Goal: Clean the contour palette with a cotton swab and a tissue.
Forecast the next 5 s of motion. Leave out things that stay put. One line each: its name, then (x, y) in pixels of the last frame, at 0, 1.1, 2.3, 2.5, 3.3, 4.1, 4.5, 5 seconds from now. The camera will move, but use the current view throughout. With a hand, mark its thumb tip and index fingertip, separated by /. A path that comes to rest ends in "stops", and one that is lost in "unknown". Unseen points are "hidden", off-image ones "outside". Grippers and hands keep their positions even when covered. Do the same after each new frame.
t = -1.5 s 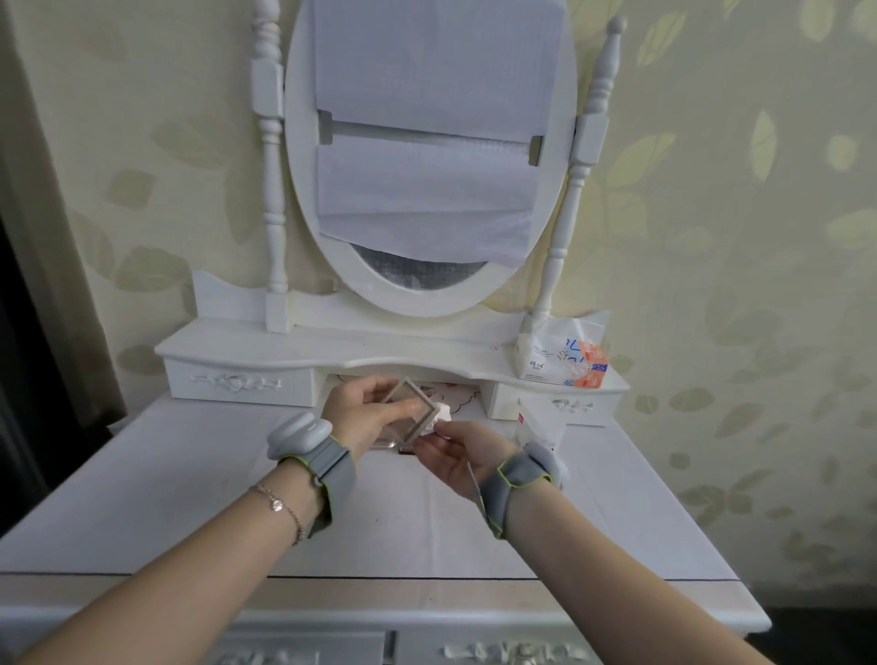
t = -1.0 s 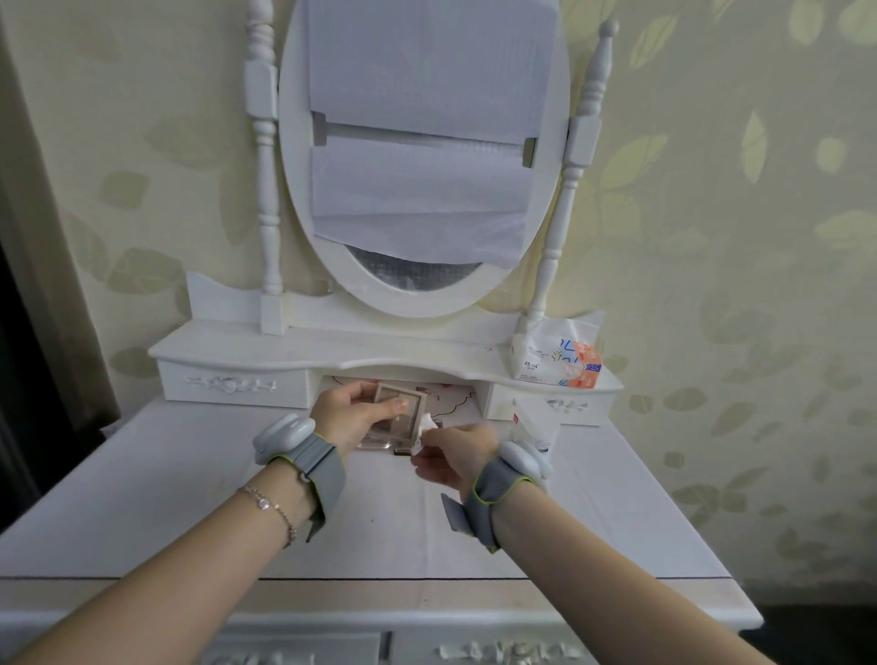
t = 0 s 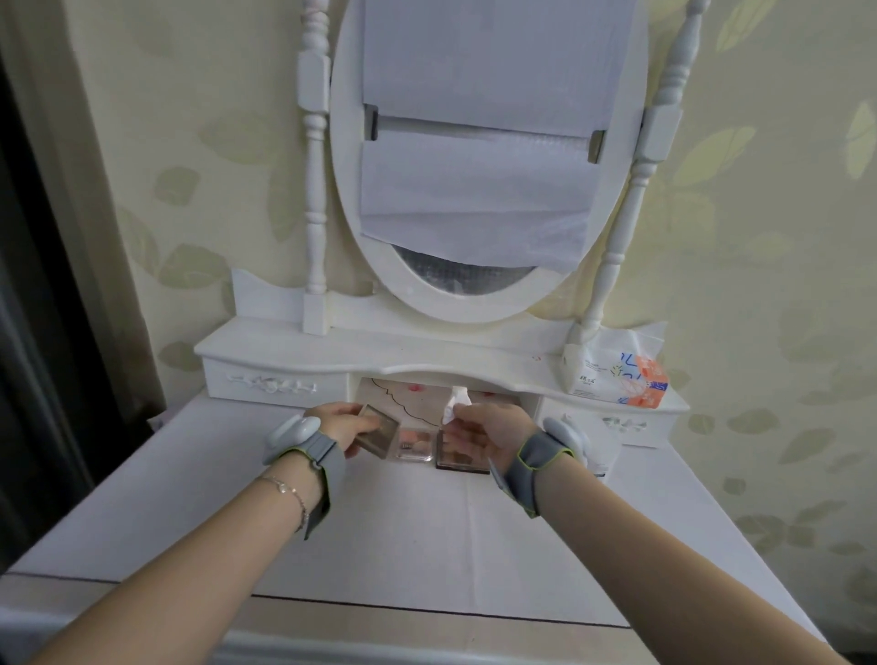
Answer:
white tissue: (458, 403) (462, 412) (478, 462) (478, 477) (486, 502) (470, 469) (478, 456) (489, 459)
left hand: (377, 421)/(370, 410) (384, 426)/(363, 424) (458, 457)/(464, 462) (465, 473)/(471, 490) (480, 494)/(479, 474) (475, 423)/(474, 446) (450, 456)/(457, 426) (451, 463)/(458, 421)
right hand: (452, 413)/(456, 416) (458, 424)/(462, 426) (501, 468)/(505, 467) (487, 487)/(481, 482) (503, 510)/(503, 513) (488, 465)/(486, 479) (515, 462)/(511, 470) (511, 445)/(507, 446)

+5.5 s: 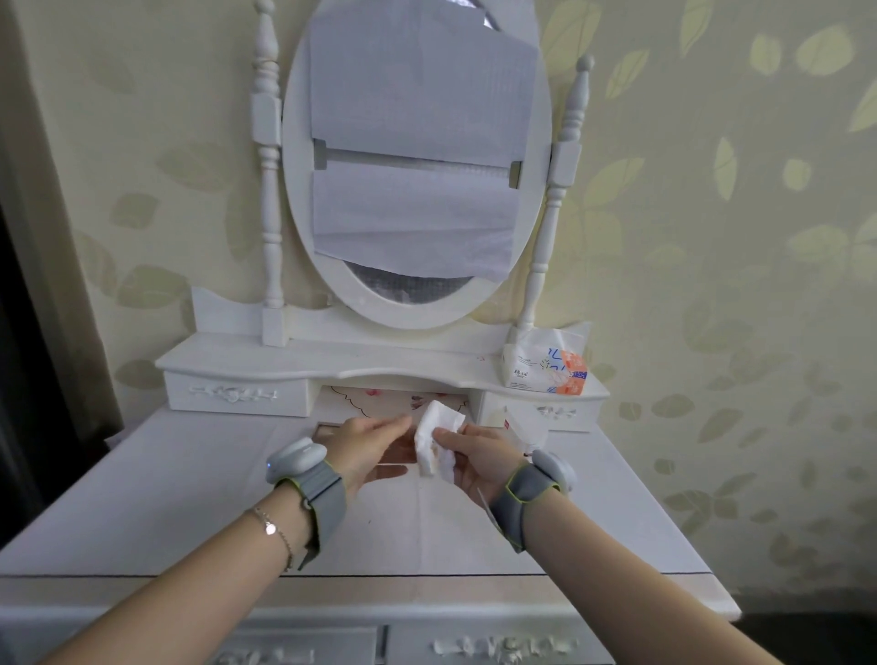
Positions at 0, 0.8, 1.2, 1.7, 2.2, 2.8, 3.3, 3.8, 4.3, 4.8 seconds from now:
white tissue: (437, 439) (434, 440) (428, 443) (421, 435) (443, 451) (411, 479) (405, 518) (387, 542) (444, 522) (499, 496)
left hand: (414, 419)/(423, 433) (419, 439)/(432, 429) (437, 470)/(441, 436) (408, 438)/(416, 441) (412, 478)/(432, 442) (308, 494)/(337, 476) (301, 514)/(327, 478) (309, 515)/(330, 476) (308, 515)/(331, 475) (359, 496)/(386, 473)
right hand: (431, 438)/(441, 439) (432, 427)/(424, 439) (429, 454)/(427, 443) (434, 436)/(429, 460) (463, 450)/(460, 472) (434, 482)/(433, 489) (419, 517)/(399, 513) (400, 543)/(383, 536) (454, 524)/(445, 525) (491, 489)/(483, 498)

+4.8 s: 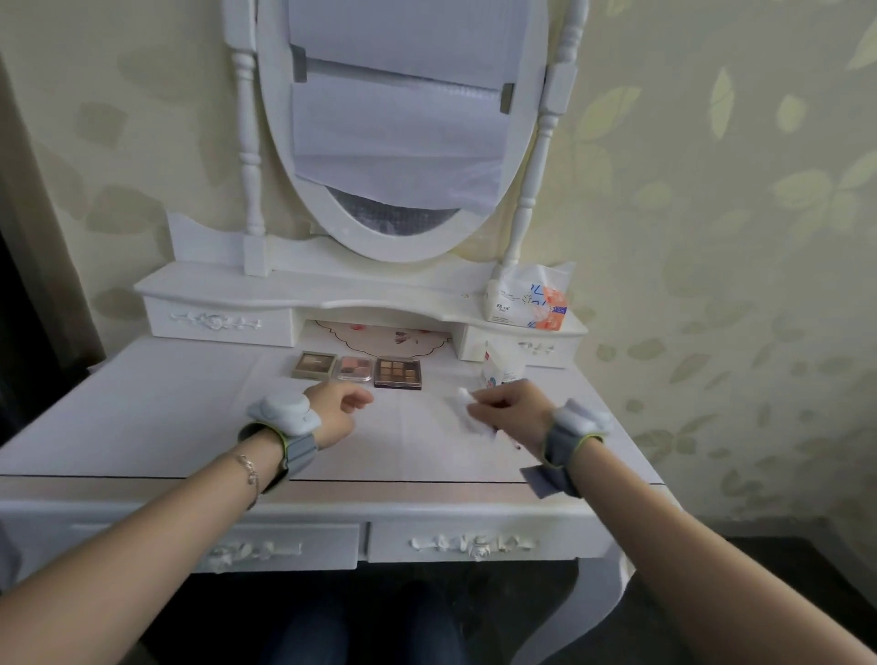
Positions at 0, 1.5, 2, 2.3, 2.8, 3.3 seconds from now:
white tissue: (474, 413) (412, 468) (397, 443) (393, 401) (373, 378) (309, 371)
cotton swab: hidden hidden (358, 395) (373, 384) (376, 369) (320, 355)
left hand: (342, 414)/(368, 396) (389, 394)/(390, 395) (354, 398)/(351, 401) (384, 391)/(377, 388) (379, 379)/(376, 367) (316, 359)/(320, 352)
right hand: (467, 407)/(459, 414) (412, 466)/(447, 484) (397, 443)/(396, 435) (397, 399)/(396, 396) (379, 388)/(369, 383) (314, 370)/(328, 376)

